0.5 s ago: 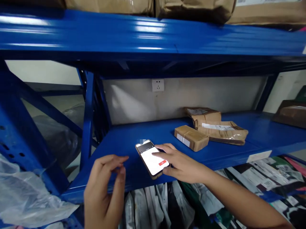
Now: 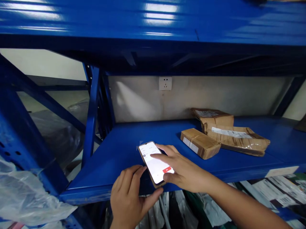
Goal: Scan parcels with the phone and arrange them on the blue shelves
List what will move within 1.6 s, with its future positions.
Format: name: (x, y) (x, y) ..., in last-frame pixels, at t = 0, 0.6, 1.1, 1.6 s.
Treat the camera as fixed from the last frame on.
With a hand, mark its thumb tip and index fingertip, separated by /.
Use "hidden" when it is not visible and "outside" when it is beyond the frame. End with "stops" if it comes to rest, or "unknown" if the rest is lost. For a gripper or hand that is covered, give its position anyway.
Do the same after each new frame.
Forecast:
left hand: (159, 186)/(146, 169) (157, 184)/(146, 174) stops
right hand: (160, 182)/(152, 156) (171, 172)/(162, 158) (171, 179)/(160, 161) (177, 206)/(157, 175)

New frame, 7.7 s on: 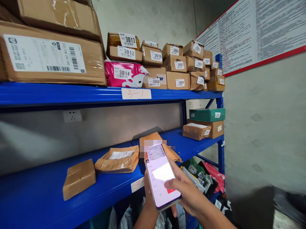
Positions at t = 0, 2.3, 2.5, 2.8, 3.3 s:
crumpled brown parcel with white label: (118, 159) (145, 167) (143, 166) (138, 162) (142, 162)

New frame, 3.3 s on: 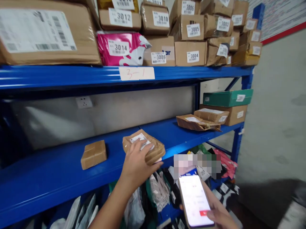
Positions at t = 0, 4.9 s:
crumpled brown parcel with white label: (143, 146) (195, 116)
left hand: (150, 155)/(149, 142) (82, 154)/(73, 151)

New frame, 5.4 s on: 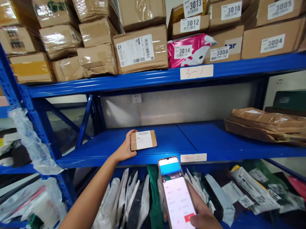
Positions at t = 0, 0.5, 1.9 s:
smartphone: (178, 196) (146, 175) (146, 178)
right hand: (193, 220)/(177, 177) (149, 197)/(148, 159) (149, 205)/(146, 160)

